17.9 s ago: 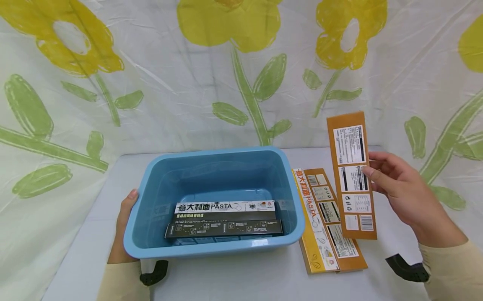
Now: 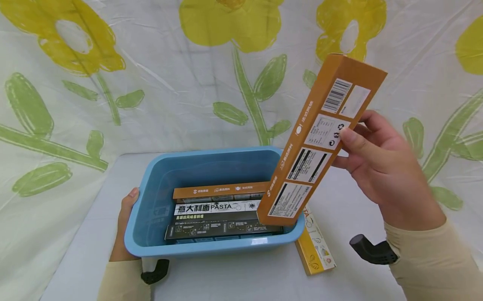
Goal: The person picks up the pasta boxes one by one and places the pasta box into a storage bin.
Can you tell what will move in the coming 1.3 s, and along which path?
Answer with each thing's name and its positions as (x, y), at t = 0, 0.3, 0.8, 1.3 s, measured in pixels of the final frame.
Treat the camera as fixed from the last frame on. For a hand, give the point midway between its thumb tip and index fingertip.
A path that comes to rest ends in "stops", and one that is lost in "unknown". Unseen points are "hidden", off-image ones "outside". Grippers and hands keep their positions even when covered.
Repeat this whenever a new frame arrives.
orange pasta box: (320, 142) (298, 152) (256, 174) (232, 186)
right hand: (336, 120) (311, 132) (268, 155) (234, 173)

